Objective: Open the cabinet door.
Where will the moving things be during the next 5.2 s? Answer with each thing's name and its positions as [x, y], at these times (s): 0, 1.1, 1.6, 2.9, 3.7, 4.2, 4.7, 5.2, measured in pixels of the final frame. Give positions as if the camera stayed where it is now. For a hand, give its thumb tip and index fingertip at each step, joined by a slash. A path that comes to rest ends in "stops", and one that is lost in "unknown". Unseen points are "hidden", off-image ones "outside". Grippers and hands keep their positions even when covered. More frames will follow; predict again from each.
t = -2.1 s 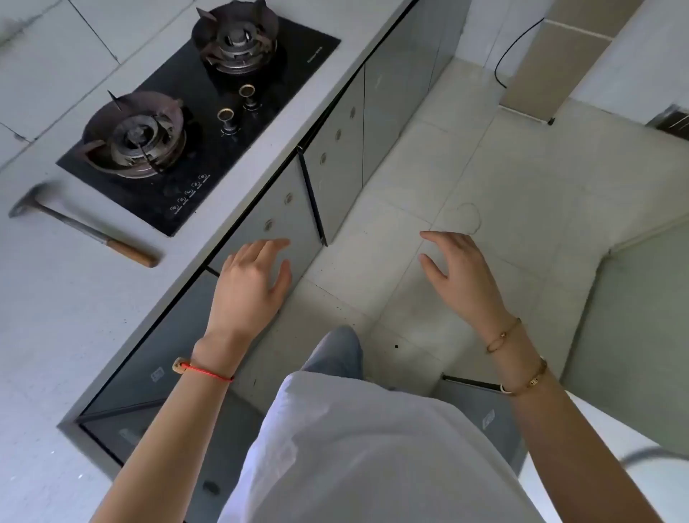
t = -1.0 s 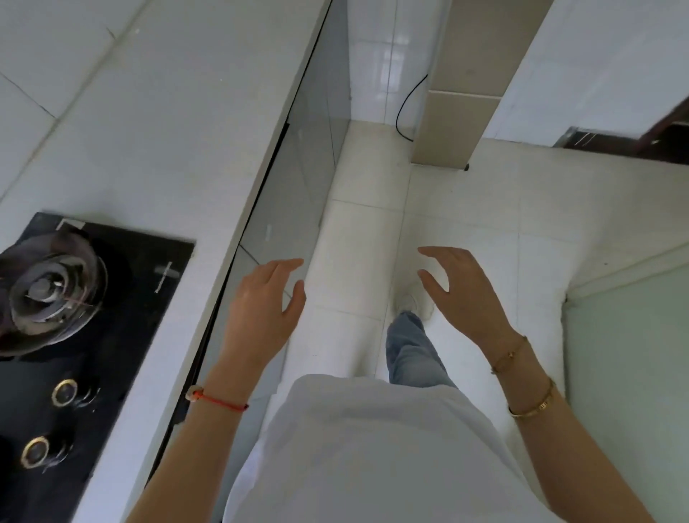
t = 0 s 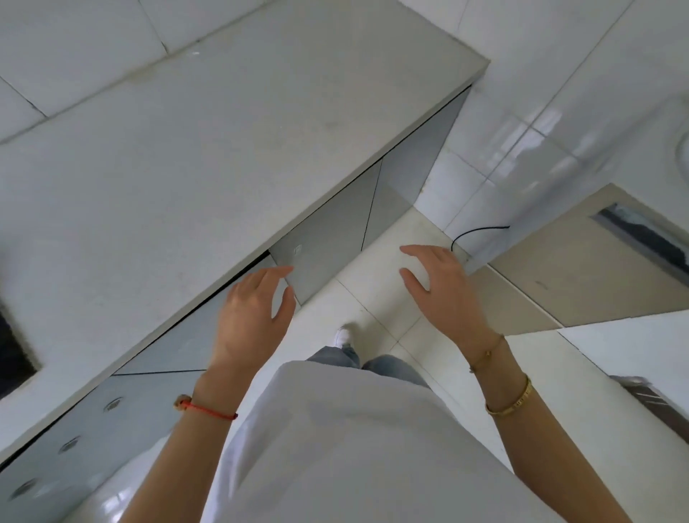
grey cabinet door with black frame: [205, 340] [205, 340] [205, 340] [239, 320] [254, 338] [265, 364] [266, 384] [266, 428]
left hand: [285, 292]/[286, 274] [320, 316]/[308, 305] [301, 325]/[293, 316] [263, 273]/[246, 264] [284, 306]/[269, 299] [316, 335]/[286, 343] [304, 379]/[284, 392] [273, 460]/[256, 478]
right hand: [405, 270]/[404, 251] [383, 242]/[371, 231] [340, 272]/[331, 263] [292, 267]/[283, 252] [302, 298]/[292, 286] [316, 338]/[304, 328] [315, 385]/[300, 381] [281, 460]/[263, 467]

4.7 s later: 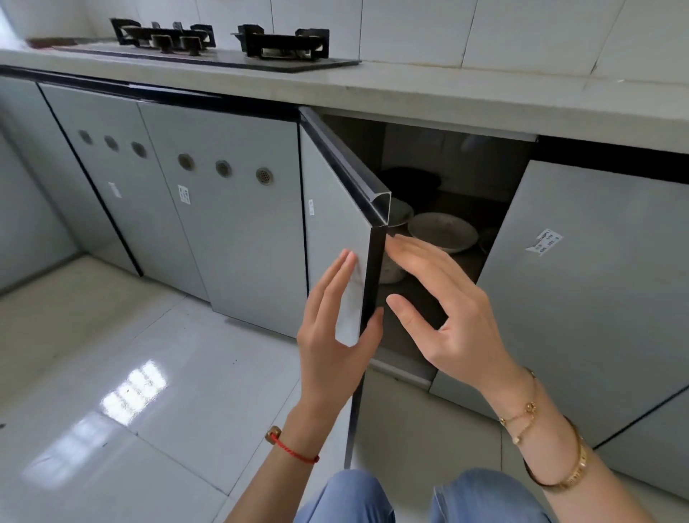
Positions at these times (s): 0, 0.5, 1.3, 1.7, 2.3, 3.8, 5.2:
grey cabinet door with black frame: [336, 275] [277, 304] [260, 274] [256, 261] stops
grey cabinet door with black frame: [565, 302] [565, 302] [565, 302] [565, 302] [565, 302] [619, 365] outside
left hand: [377, 309]/[347, 261] [220, 303]/[191, 264] [163, 289]/[106, 248] [202, 292]/[160, 258] [415, 250]/[400, 206] [577, 326]/[573, 292] outside
right hand: [390, 292]/[387, 248] [224, 288]/[214, 235] [143, 279]/[126, 212] [213, 266]/[203, 213] [446, 230]/[458, 190] [632, 270]/outside unknown

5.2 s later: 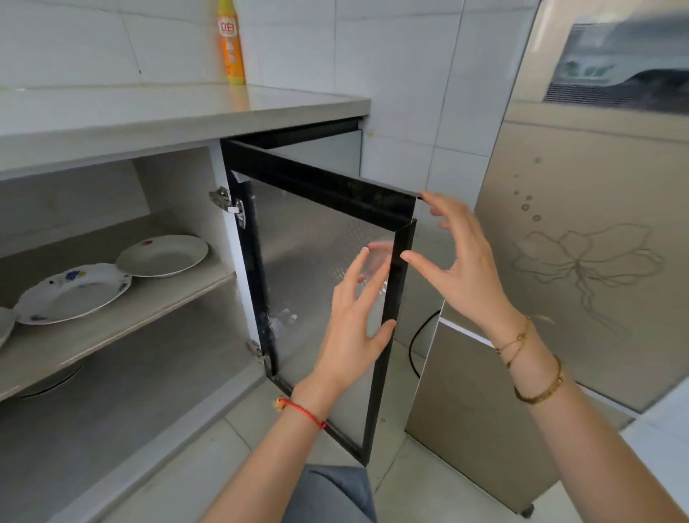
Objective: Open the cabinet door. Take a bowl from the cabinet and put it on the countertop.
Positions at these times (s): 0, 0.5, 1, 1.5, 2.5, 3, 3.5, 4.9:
grey cabinet door with black frame: [318, 297] [323, 282] [329, 292] [311, 277] stops
left hand: [393, 322]/[390, 258] [396, 311]/[390, 247] [295, 323]/[295, 280] [12, 457]/outside outside outside outside outside
right hand: [405, 250]/[424, 194] [414, 240]/[434, 185] [369, 240]/[373, 193] [108, 370]/[93, 328] outside outside outside outside

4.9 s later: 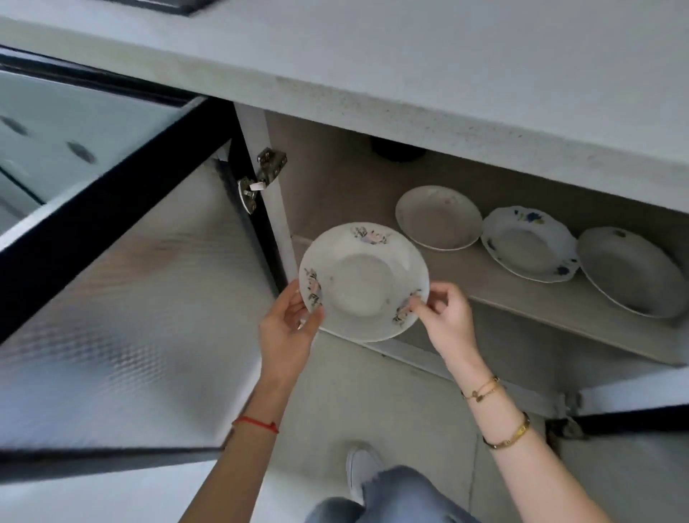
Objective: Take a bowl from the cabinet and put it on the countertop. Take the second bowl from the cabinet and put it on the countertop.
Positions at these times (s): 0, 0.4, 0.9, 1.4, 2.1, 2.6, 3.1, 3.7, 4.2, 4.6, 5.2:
white shallow bowl with three dark floral sprays: [364, 281] [369, 365] hidden hidden outside outside outside outside stops
left hand: [323, 312]/[308, 278] [265, 462]/[231, 367] unknown
right hand: [410, 301]/[423, 290] [467, 423]/[509, 394] unknown

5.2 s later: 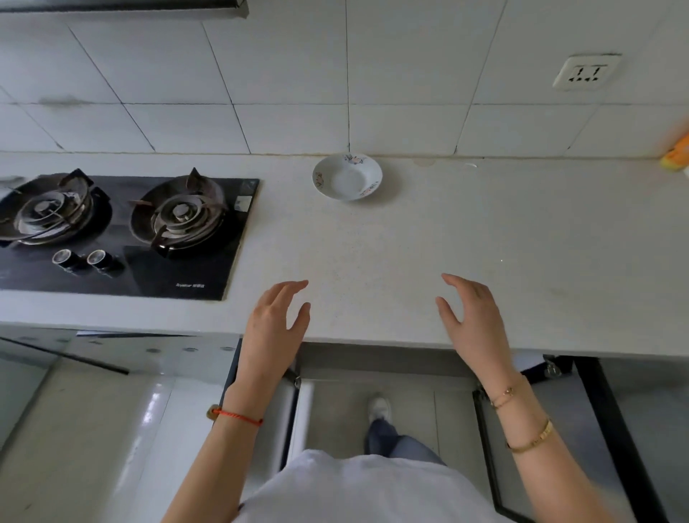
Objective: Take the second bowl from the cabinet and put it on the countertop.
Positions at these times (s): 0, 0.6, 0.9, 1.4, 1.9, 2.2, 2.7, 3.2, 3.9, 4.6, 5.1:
cream shallow bowl with pale pink flowers: hidden [370, 330] [370, 330] [370, 330] [370, 330] [370, 330] [370, 330] [367, 319] [364, 331] [369, 374] [367, 374]
left hand: [305, 305]/[305, 283] outside/[284, 489] outside outside [337, 416]/[338, 401] [340, 381]/[342, 370] [344, 332]/[340, 321] [347, 312]/[343, 309] [344, 329]/[344, 322] [347, 371]/[345, 359] [345, 379]/[338, 365]
right hand: [439, 300]/[445, 276] [463, 519]/[468, 478] outside outside/[496, 492] [433, 407]/[434, 390] [412, 378]/[414, 365] [386, 334]/[389, 326] [385, 319]/[388, 322] [381, 330]/[381, 334] [386, 370]/[387, 365] [386, 377]/[389, 369]

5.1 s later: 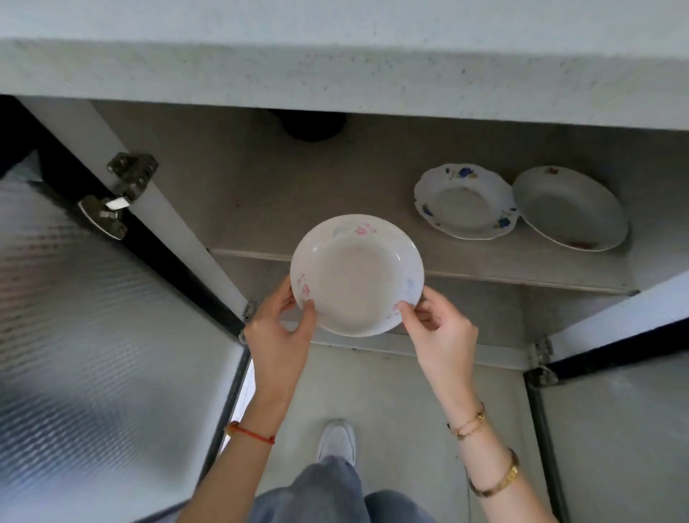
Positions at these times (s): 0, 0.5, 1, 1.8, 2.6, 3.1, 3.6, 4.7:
cream shallow bowl with pale pink flowers: [356, 275] hidden hidden hidden outside outside outside outside
left hand: [311, 303]/[298, 272] [209, 500]/[175, 411] unknown
right hand: [400, 305]/[407, 288] [516, 502]/[554, 472] unknown

